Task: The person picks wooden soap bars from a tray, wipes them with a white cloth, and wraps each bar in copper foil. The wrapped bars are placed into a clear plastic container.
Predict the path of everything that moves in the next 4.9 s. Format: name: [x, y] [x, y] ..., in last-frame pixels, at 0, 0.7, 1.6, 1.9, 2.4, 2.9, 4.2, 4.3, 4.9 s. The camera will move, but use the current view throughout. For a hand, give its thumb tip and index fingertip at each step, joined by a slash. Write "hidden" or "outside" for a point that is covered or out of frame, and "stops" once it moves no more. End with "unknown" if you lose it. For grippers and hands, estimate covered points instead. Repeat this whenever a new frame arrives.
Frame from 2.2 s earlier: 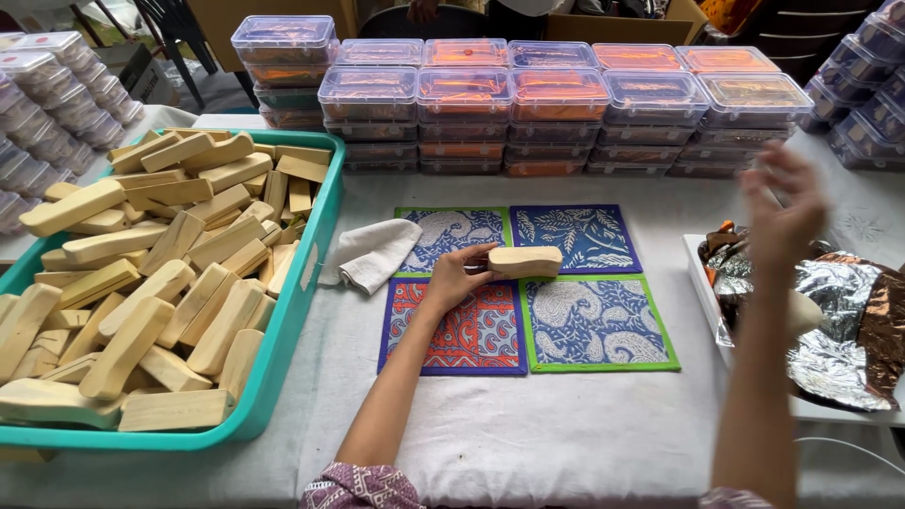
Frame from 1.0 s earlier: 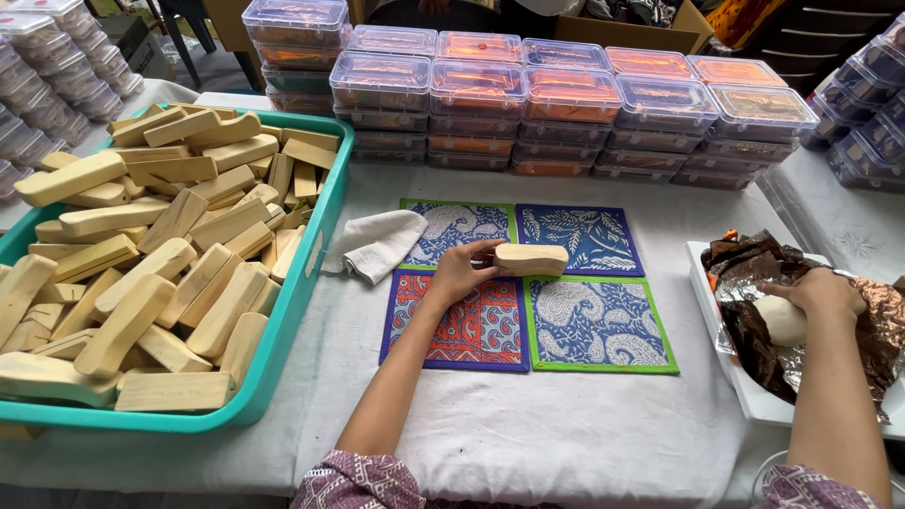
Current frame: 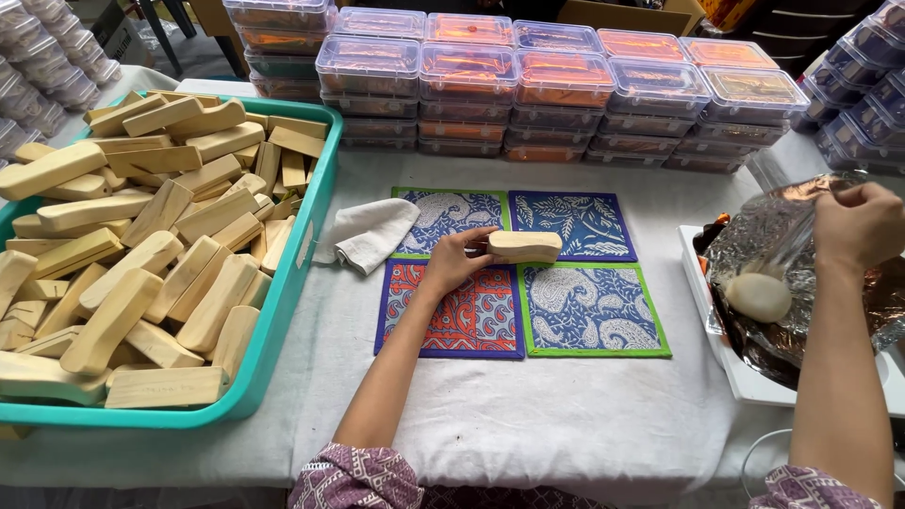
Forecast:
stack of wooden bars: [525, 247] [525, 248] hidden hidden hidden hidden [580, 214] [600, 198] [521, 265]
copper foil sheet: [799, 233] [596, 157] [530, 184] [514, 188] [518, 186] [512, 198] [487, 224] [493, 228] [510, 222]
white oval stone: [758, 296] [758, 296] [758, 296] [758, 296] [755, 346] [823, 303] [791, 293] stops
left hand: [495, 259]/[497, 227] [515, 247]/[483, 194] [502, 212]/[455, 176] [484, 211]/[465, 189] [482, 212]/[478, 181] [480, 212]/[474, 180] [491, 268]/[473, 242] [501, 276]/[490, 257] [498, 278]/[501, 241]
right hand: [842, 207]/[840, 201] [571, 187]/[577, 182] [552, 201]/[564, 160] [671, 227]/[682, 197] [735, 346]/[740, 319] [793, 292]/[846, 283] [586, 236]/[598, 205] [596, 222]/[616, 195] [533, 274]/[532, 244]

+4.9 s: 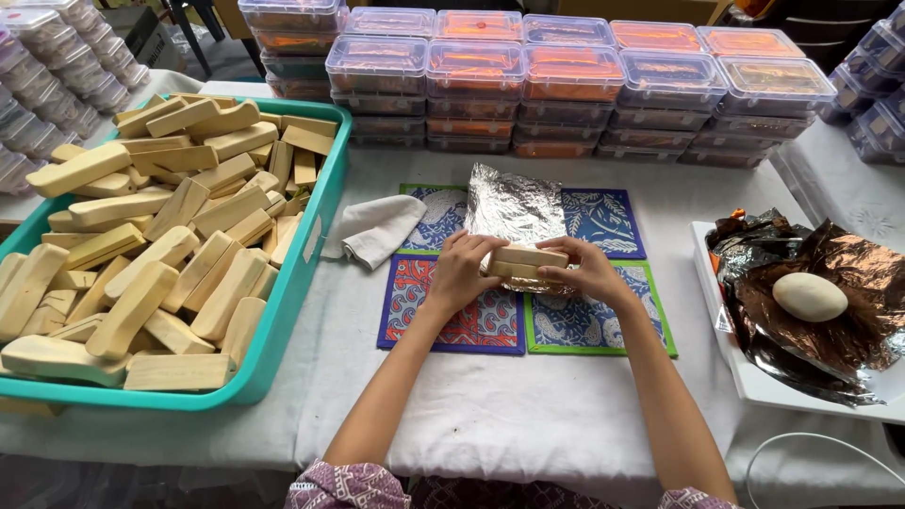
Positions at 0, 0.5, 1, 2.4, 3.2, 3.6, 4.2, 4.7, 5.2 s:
copper foil sheet: [516, 219] [516, 219] [516, 221] [515, 223] [515, 243] [515, 243] [518, 245] [519, 252] [515, 256]
left hand: [504, 277]/[507, 240] [500, 275]/[495, 240] [496, 269]/[490, 232] [508, 270]/[506, 252] [504, 249]/[495, 237] [519, 284]/[514, 260] [513, 286]/[514, 250] [509, 285]/[511, 249] [506, 293]/[500, 248]
right hand: [540, 273]/[539, 243] [542, 279]/[545, 242] [542, 274]/[546, 235] [545, 274]/[542, 254] [545, 257]/[543, 262] [548, 252]/[551, 248] [542, 287]/[542, 251] stops

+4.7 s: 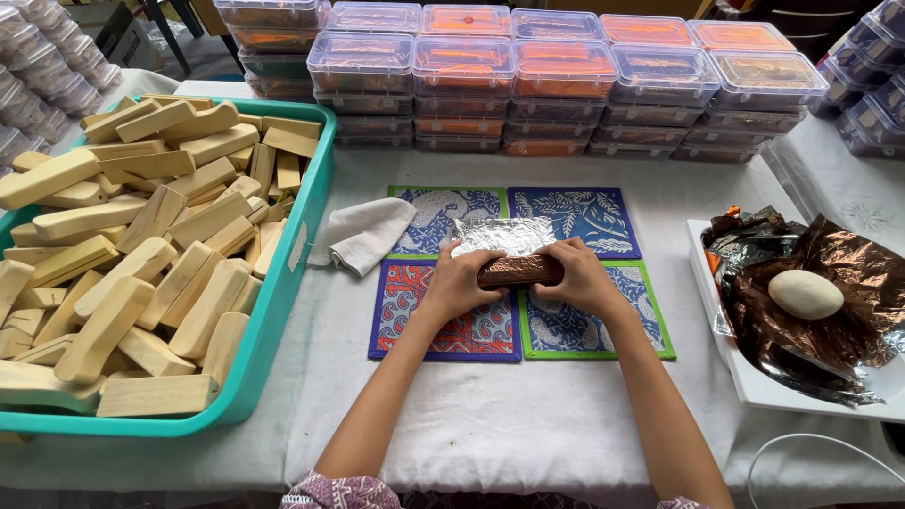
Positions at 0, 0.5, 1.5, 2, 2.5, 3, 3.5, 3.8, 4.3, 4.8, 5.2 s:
left hand: [501, 291]/[503, 253] [499, 298]/[492, 253] [474, 247]/[459, 238] [494, 263]/[475, 231] [492, 261]/[451, 231] [495, 261]/[490, 252] [505, 292]/[502, 256] [495, 277]/[499, 255] [496, 269]/[492, 264] [495, 255]/[474, 205] [501, 278]/[492, 261]
right hand: [536, 291]/[535, 257] [537, 292]/[537, 258] [536, 296]/[537, 262] [536, 297]/[541, 257] [537, 266]/[569, 215] [541, 272]/[536, 248] [541, 268]/[536, 252] [538, 278]/[534, 252] [540, 270]/[534, 257] stops

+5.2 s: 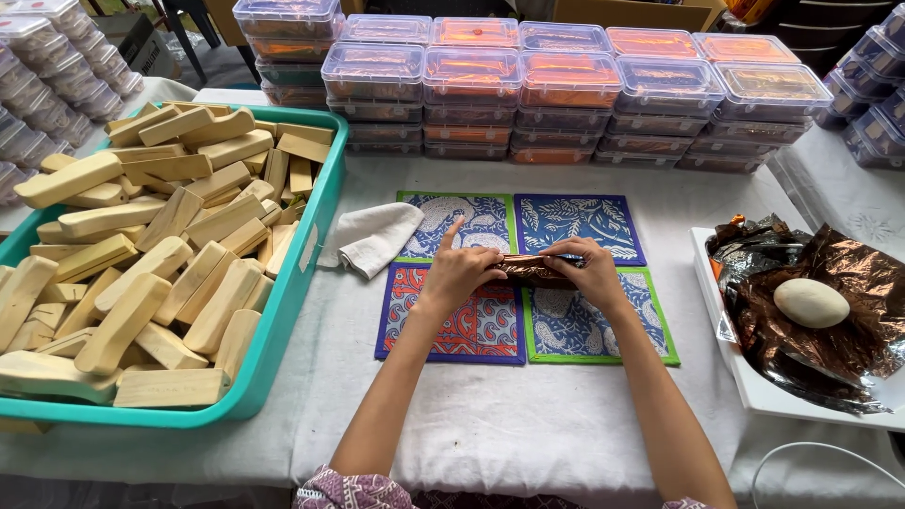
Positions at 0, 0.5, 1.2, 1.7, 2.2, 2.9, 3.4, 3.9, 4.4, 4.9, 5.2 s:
copper foil sheet: [526, 270] [527, 267] [526, 266] [537, 268] [537, 267] [529, 278] [534, 283] [532, 206] [529, 167] [525, 165] [525, 160]
left hand: [506, 277]/[497, 260] [505, 272]/[496, 258] [483, 244]/[474, 217] [513, 275]/[510, 258] [512, 274]/[509, 259] [509, 267]/[502, 261] [511, 304]/[508, 272] [512, 235]/[507, 204] [508, 194]/[507, 161] stops
right hand: [547, 264]/[543, 254] [551, 271]/[547, 256] [559, 269]/[556, 254] [582, 239]/[592, 219] [582, 247]/[591, 223] [554, 272]/[551, 262] [551, 278]/[551, 269] [545, 231]/[547, 194] [538, 188]/[543, 157] [534, 187]/[538, 160] [535, 183]/[543, 146]

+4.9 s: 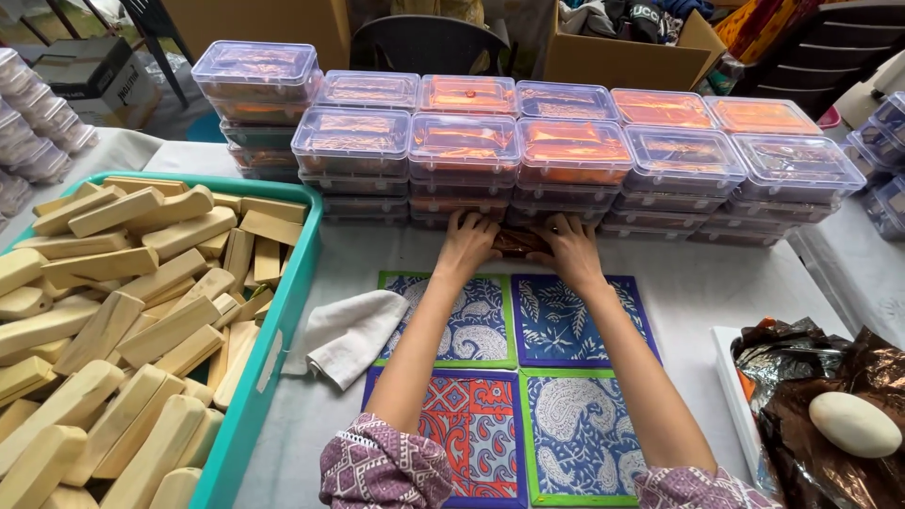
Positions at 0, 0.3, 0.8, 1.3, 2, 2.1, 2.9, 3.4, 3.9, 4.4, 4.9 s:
white cloth: [351, 335] [351, 335] [351, 335] [325, 321] [444, 390] [445, 389] [445, 385] [445, 385] [449, 375] [451, 382] [603, 358]
pale wooden bar: hidden hidden hidden hidden hidden hidden hidden [209, 215] [196, 195] [185, 207] [185, 207]
left hand: [499, 256]/[494, 224] [497, 255]/[496, 222] [501, 306]/[491, 262] [393, 292]/[382, 290] [216, 320]/[182, 269] [210, 343]/[162, 300] [249, 270]/[223, 263] [240, 231]/[209, 207] [230, 236]/[220, 186] [256, 243]/[255, 202] [525, 361]/[548, 304]
right hand: [529, 256]/[533, 226] [529, 252]/[537, 213] [516, 287]/[525, 253] [498, 323]/[514, 288] [484, 378]/[492, 363] [485, 377]/[493, 362] [487, 379]/[496, 362] [487, 380]/[497, 364] [493, 376]/[497, 360] [494, 367]/[503, 359] [624, 304]/[624, 318]

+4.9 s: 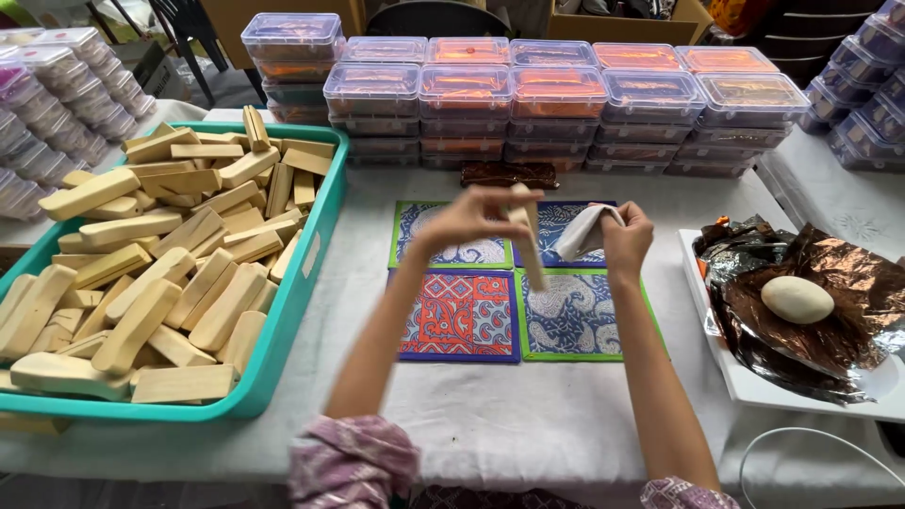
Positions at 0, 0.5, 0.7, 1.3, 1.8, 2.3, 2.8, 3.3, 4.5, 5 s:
white cloth: [583, 230] [554, 219] [504, 208] [493, 250] [514, 244] [501, 245] [553, 226] [505, 252] [521, 228] [543, 215]
pale wooden bar: [525, 219] [507, 260] [509, 253] [503, 240] [498, 227] [484, 228] [552, 263] [490, 238] [505, 254] [544, 260]
pale wooden bar: [533, 263] [489, 293] [467, 279] stops
left hand: [521, 239]/[539, 198] [499, 262]/[485, 241] [501, 270]/[485, 232] [477, 259]/[471, 248] [526, 287]/[498, 235] [513, 266]/[461, 212] [536, 294]/[547, 263] [513, 268]/[465, 215] [506, 261]/[492, 234] [537, 297]/[533, 265]
right hand: [603, 209]/[603, 220] [561, 207]/[563, 195] [535, 225]/[538, 214] [496, 262]/[493, 236] [523, 220]/[516, 228] [504, 236]/[501, 225] [575, 211]/[561, 222] [508, 240]/[503, 230] [533, 225]/[522, 232] [577, 211]/[549, 212]

